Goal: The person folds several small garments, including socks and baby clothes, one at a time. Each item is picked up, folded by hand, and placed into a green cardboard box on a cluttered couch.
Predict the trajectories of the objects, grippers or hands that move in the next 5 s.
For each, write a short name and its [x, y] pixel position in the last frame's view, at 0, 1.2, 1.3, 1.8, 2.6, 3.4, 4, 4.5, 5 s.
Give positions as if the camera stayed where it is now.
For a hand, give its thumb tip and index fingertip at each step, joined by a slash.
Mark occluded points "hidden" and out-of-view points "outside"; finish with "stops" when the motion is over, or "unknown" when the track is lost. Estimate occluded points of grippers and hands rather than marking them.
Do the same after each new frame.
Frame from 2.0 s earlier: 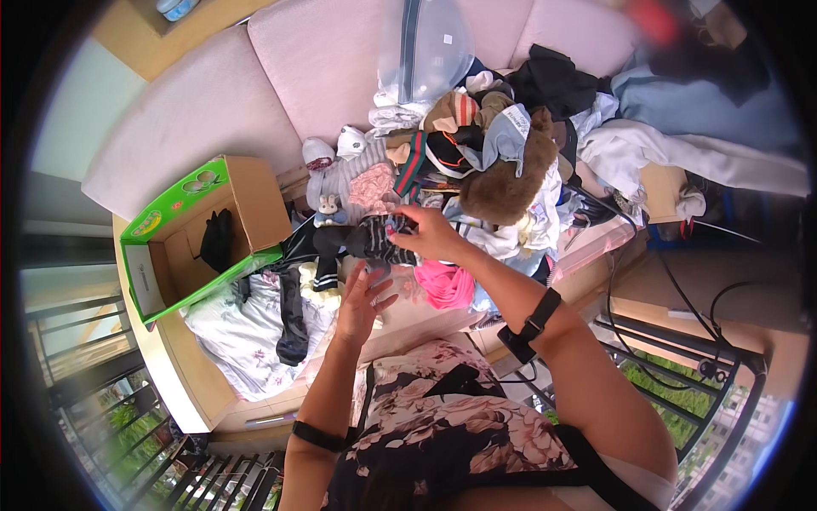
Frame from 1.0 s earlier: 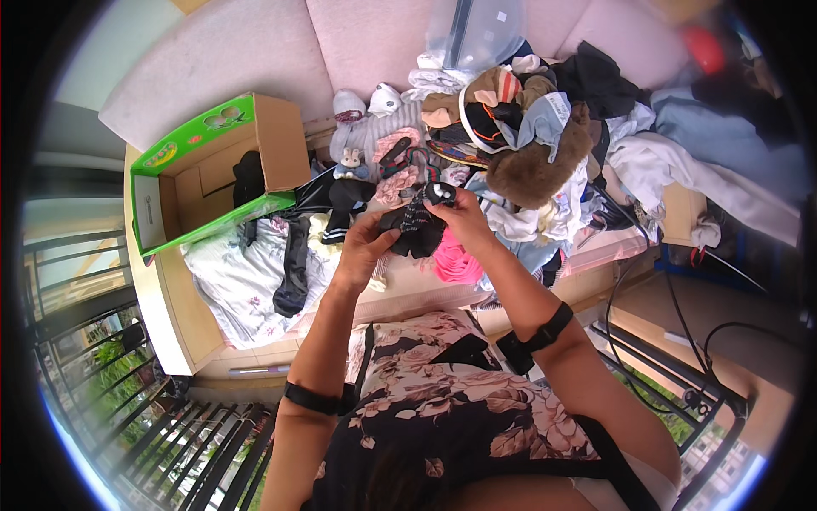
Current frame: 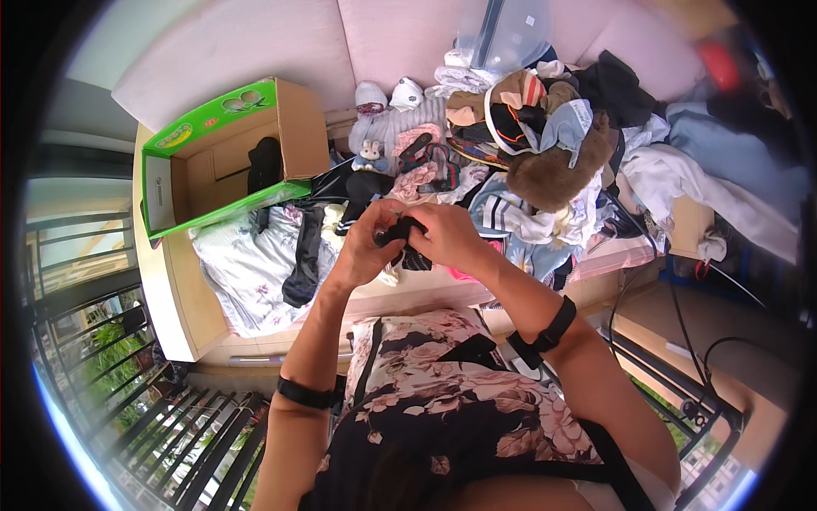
black sock with white stripes: [403, 240] [378, 200] [384, 204] [357, 202] [395, 246] [404, 235] [399, 250] stops
black sock with white stripes: [407, 243] [435, 201] [442, 205] [473, 202] [422, 201] stops
left hand: [401, 241]/[403, 212] [360, 191]/[365, 185] [372, 196]/[376, 189] [329, 202]/[337, 201] [383, 252]/[388, 239] [401, 239]/[400, 236] [392, 258]/[393, 247] [389, 251]/[385, 238] [393, 259]/[389, 248]
right hand: [414, 228]/[413, 219] [489, 166]/[476, 176] [481, 159]/[462, 164] [505, 162]/[489, 170] [405, 212]/[392, 227] [410, 245]/[413, 234] [408, 257]/[403, 231] [402, 245]/[404, 214] [402, 249]/[402, 222]

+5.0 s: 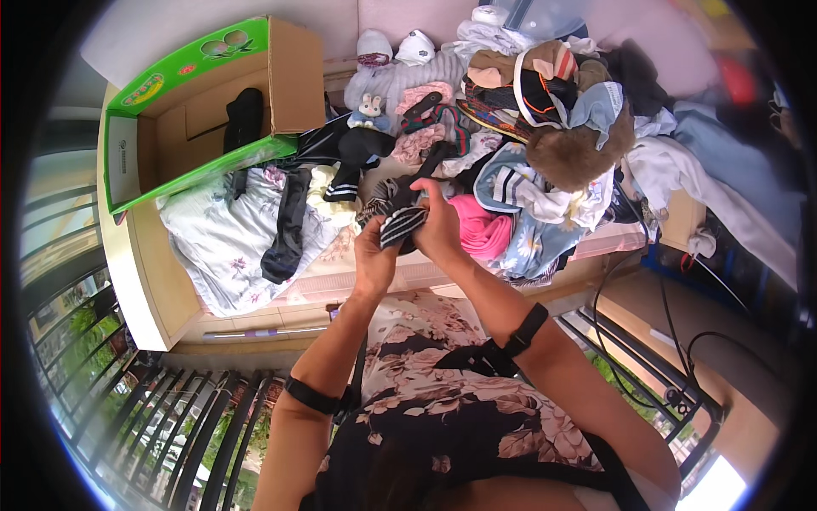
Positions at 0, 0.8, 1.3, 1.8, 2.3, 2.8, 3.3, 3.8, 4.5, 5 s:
black sock with white stripes: [402, 226] [389, 249] [401, 220] [412, 204] [449, 172] [431, 128] [421, 195] [416, 210] [431, 216] [433, 139]
black sock with white stripes: [428, 164] [428, 164] [428, 164] [409, 191] [450, 175] [433, 128] [422, 196] [417, 211] [432, 217] [434, 139]
left hand: [396, 232]/[392, 219] [371, 254]/[390, 232] [305, 242]/[310, 244] [350, 249]/[352, 249] [447, 173]/[454, 152] [391, 155]/[420, 166] [410, 183]/[412, 183] [380, 200]/[384, 191] [423, 213]/[432, 197] [427, 177]/[420, 162]
right hand: [408, 221]/[411, 190] [411, 212]/[401, 221] [489, 163]/[480, 171] [439, 167]/[438, 157] [456, 158]/[458, 142] [455, 131]/[464, 108] [450, 225]/[448, 206] [421, 214]/[430, 197] [430, 161]/[424, 154] [437, 140]/[439, 118]

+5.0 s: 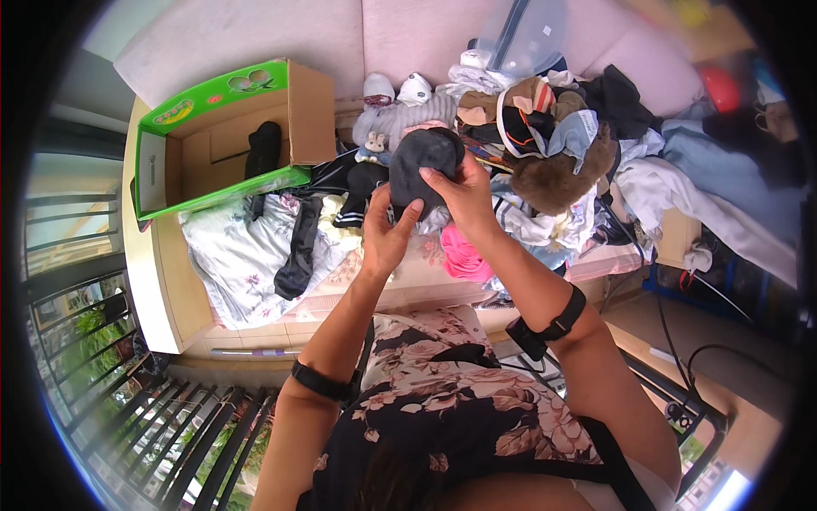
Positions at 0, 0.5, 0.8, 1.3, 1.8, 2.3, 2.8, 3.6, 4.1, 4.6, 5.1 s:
black sock with white stripes: [423, 171] [407, 253] [408, 240] [422, 229] [413, 241] [411, 229] [400, 221] [398, 212] [393, 226] [395, 227] [390, 216]
black sock with white stripes: [423, 171] [407, 254] [409, 240] [423, 229] [413, 241] [411, 229] [400, 221] [398, 212] [393, 227] [394, 227] [389, 216]
left hand: [419, 203]/[414, 191] [399, 212]/[413, 202] [407, 215]/[414, 202] [417, 230]/[419, 219] [406, 219]/[413, 210] [407, 227]/[414, 222] [390, 218]/[398, 206] [390, 224]/[385, 210] [368, 232]/[377, 220] [367, 220]/[372, 219] [377, 225]/[374, 221]
right hand: [425, 171]/[427, 154] [435, 202]/[407, 193] [416, 198]/[412, 178] [421, 192]/[428, 175] [420, 207]/[418, 188] [423, 213]/[416, 190] [415, 243]/[413, 207] [404, 226]/[414, 205] [411, 227]/[406, 213] [411, 215]/[402, 206] [403, 222]/[402, 200]

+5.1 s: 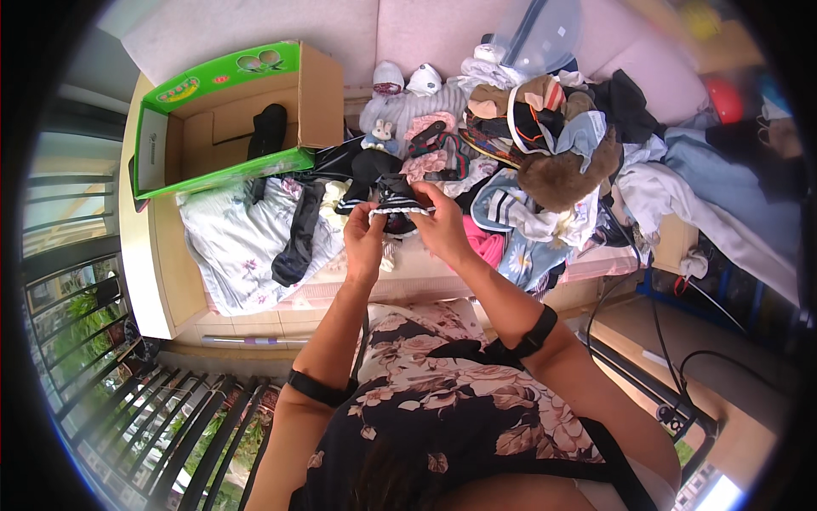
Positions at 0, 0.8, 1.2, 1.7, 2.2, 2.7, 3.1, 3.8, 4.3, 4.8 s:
black sock with white stripes: [397, 203] [411, 199] [411, 197] [399, 205] [410, 209] [413, 221] [408, 227] [411, 251] [386, 244] [388, 231]
black sock with white stripes: [397, 203] [411, 199] [411, 197] [415, 199] [437, 192] [432, 216] [428, 221] [421, 245] [392, 232] [388, 231]
left hand: [383, 211]/[380, 208] [415, 232]/[385, 188] [406, 225]/[383, 190] [358, 215]/[354, 206] [342, 253]/[349, 239] [345, 257]/[357, 255] [370, 252]/[372, 239] [401, 248]/[398, 247] [387, 249]/[384, 247] [369, 218]/[382, 219]
right hand: [410, 210]/[410, 188] [425, 185]/[413, 190] [422, 186]/[415, 188] [422, 194]/[429, 180] [448, 182]/[436, 178] [446, 207]/[429, 193] [436, 206]/[419, 189] [426, 239]/[424, 223] [410, 226]/[406, 204] [391, 256]/[380, 215]

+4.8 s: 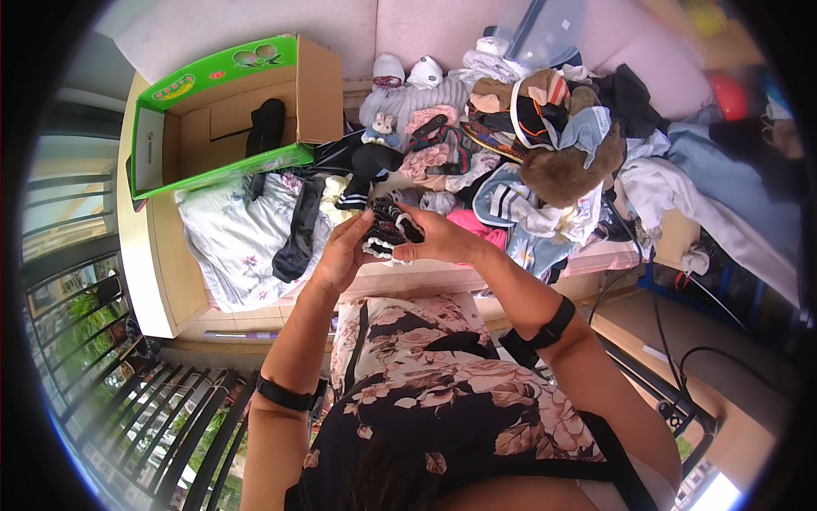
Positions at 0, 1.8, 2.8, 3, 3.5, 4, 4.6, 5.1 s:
black sock with white stripes: [389, 229] [372, 205] [356, 193] [339, 172] [335, 170] [266, 108] [294, 98] [290, 91]
black sock with white stripes: [389, 229] [372, 205] [356, 193] [339, 172] [335, 170] [266, 108] [294, 98] [290, 91]
left hand: [370, 215]/[383, 216] [359, 180]/[373, 175] [327, 182]/[318, 153] [340, 183]/[324, 155] [317, 162]/[320, 156] [253, 117]/[253, 109] [291, 100]/[287, 92] [288, 86]/[294, 81]
right hand: [393, 255]/[382, 212] [402, 204]/[389, 189] [353, 180]/[365, 172] [343, 174]/[351, 160] [346, 134]/[343, 139] [387, 161]/[388, 151] [416, 244]/[425, 223] [420, 217]/[420, 197]

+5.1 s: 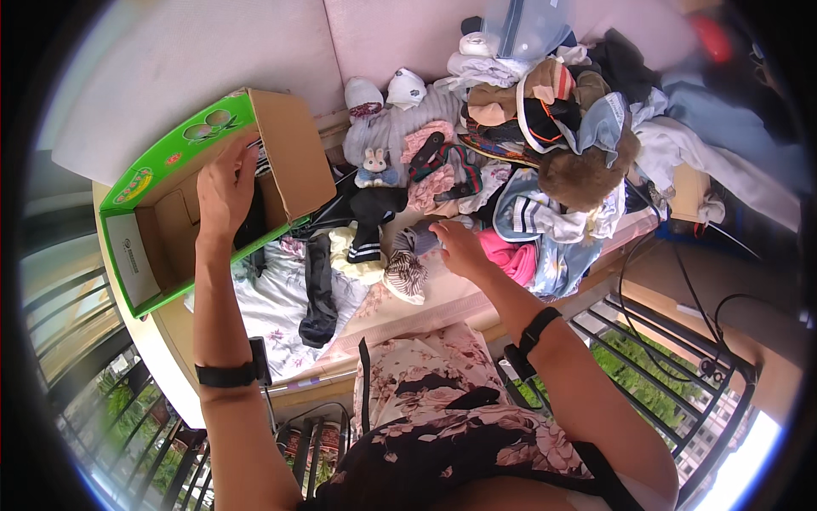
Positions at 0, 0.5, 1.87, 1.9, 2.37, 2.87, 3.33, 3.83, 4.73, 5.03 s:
gray ribbed sock: [419, 238] [426, 244] [408, 266] [405, 267] [439, 226] [449, 240] [501, 187] [477, 227] [410, 245] [428, 235]
gray ribbed sock: [419, 238] [426, 244] [408, 266] [405, 267] [431, 254] [441, 270] [401, 281] [400, 289] [422, 272] [429, 253]
left hand: [254, 158]/[259, 148] [411, 260]/[387, 241] [411, 264]/[418, 247] [402, 261]/[411, 244] [415, 246]/[407, 237] [428, 244]/[436, 239] [385, 258]/[392, 270] [366, 249]/[356, 257] [378, 247]/[396, 229] [414, 250]/[428, 232]
right hand: [440, 249]/[435, 229] [441, 235]/[437, 230] [425, 233]/[415, 230] [429, 232]/[420, 223] [456, 205]/[436, 202] [451, 243]/[441, 206] [497, 161]/[494, 149] [481, 176]/[474, 172] [463, 324]/[435, 316] [440, 235]/[437, 204]

